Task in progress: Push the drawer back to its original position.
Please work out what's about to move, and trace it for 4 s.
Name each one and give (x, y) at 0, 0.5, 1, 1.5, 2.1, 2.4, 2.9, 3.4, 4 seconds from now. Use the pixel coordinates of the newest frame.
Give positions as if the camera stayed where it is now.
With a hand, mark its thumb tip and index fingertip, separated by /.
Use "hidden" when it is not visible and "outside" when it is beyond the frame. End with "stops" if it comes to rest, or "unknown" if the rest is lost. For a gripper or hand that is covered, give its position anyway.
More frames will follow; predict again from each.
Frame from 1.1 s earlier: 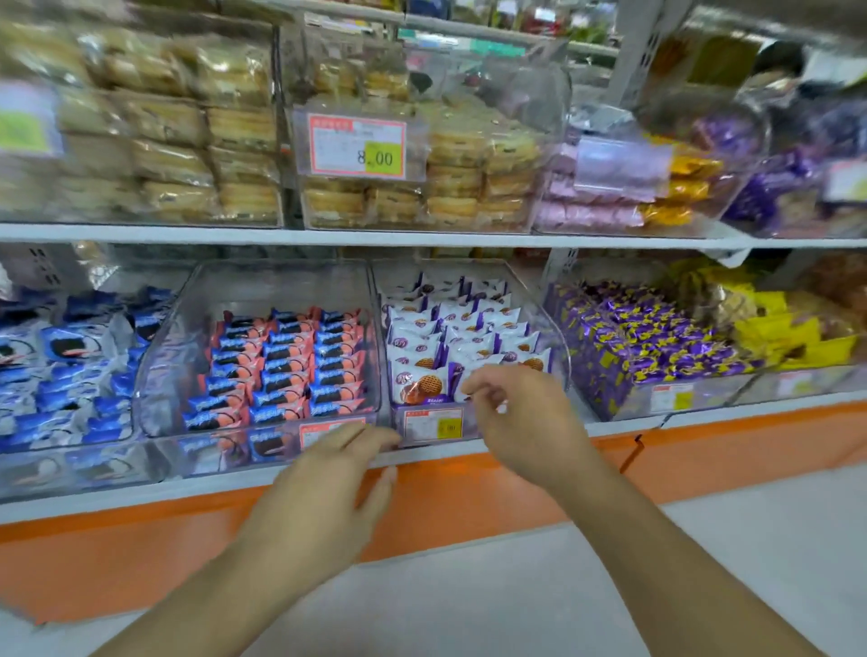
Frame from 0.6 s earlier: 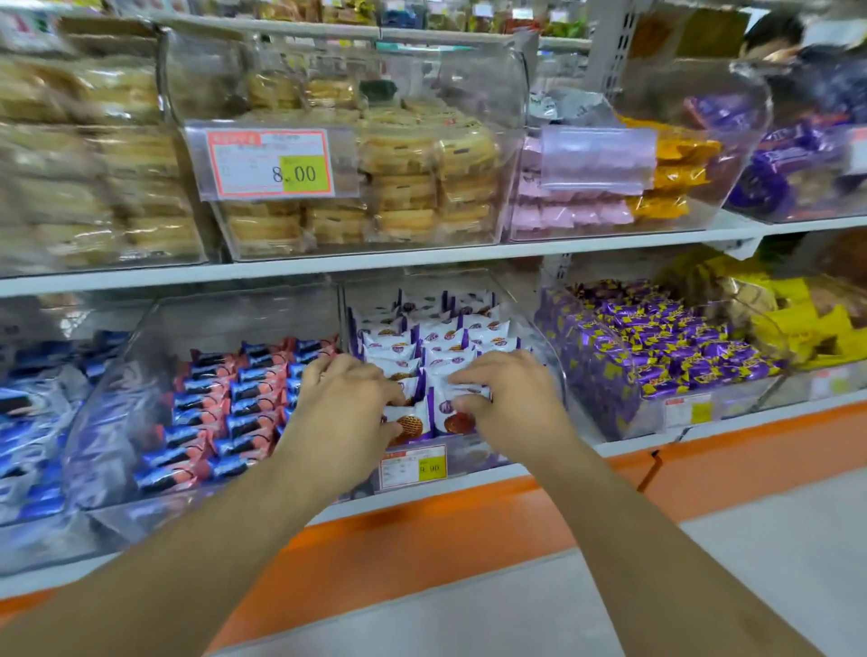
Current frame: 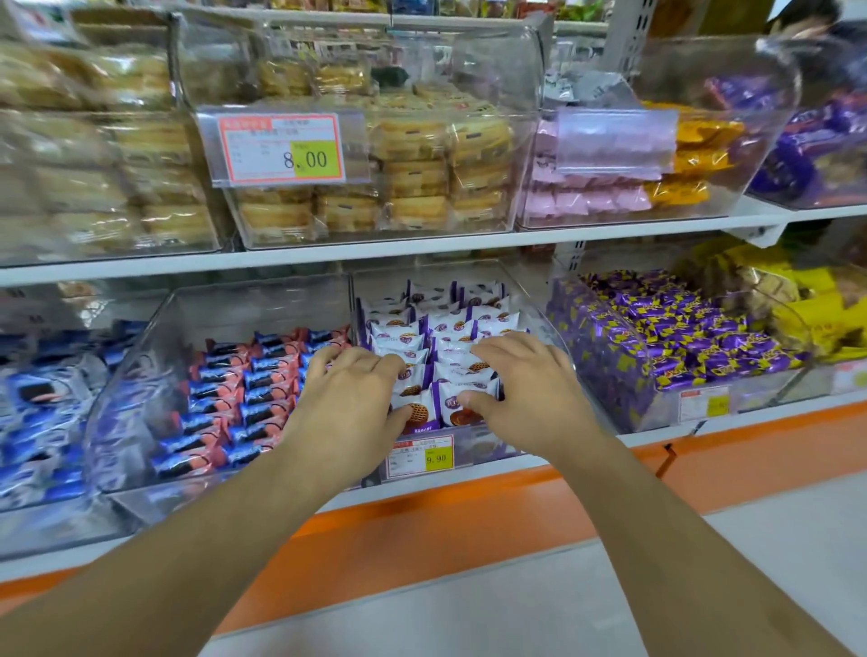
white and purple cookie packet: (463, 404) (476, 398) (518, 388) (522, 384) (517, 380) (512, 378) (475, 395) stops
left hand: (417, 397)/(408, 358) (462, 382)/(459, 335) (480, 366)/(488, 335) (501, 366)/(508, 353) (499, 371)/(498, 323) (479, 369)/(481, 325) (457, 380)/(464, 358) (454, 374)/(455, 365) (470, 380)/(463, 357)
right hand: (459, 387)/(469, 339) (470, 386)/(478, 331) (540, 391)/(519, 375) (538, 382)/(533, 361) (534, 374)/(532, 346) (523, 359)/(521, 331) (486, 371)/(483, 368) (477, 366)/(483, 362) (472, 380)/(479, 362)

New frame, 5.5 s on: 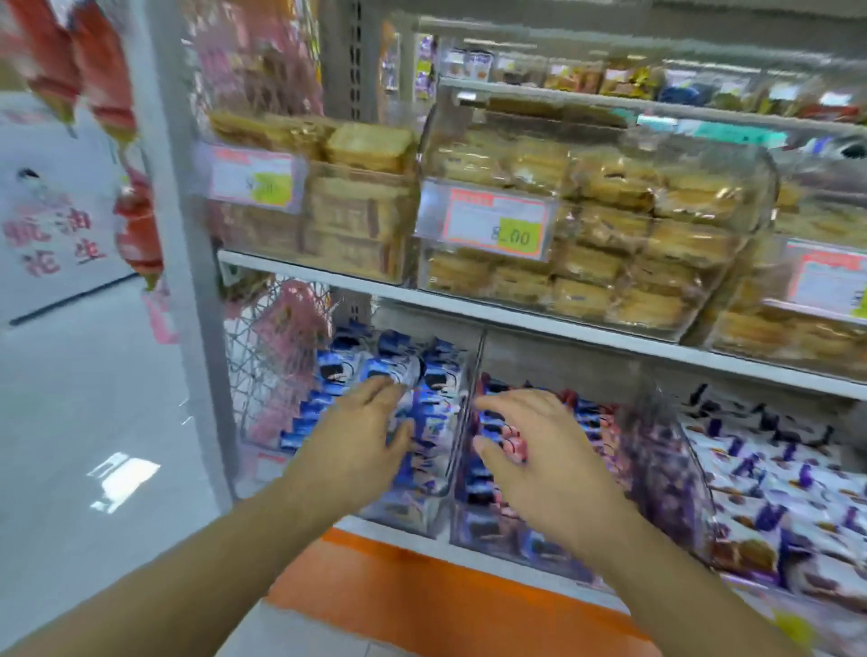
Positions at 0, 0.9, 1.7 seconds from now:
left hand: (410, 419)/(407, 378) (409, 392)/(413, 354) (532, 467)/(547, 436)
right hand: (478, 434)/(473, 393) (437, 394)/(426, 357) (602, 511)/(575, 457)

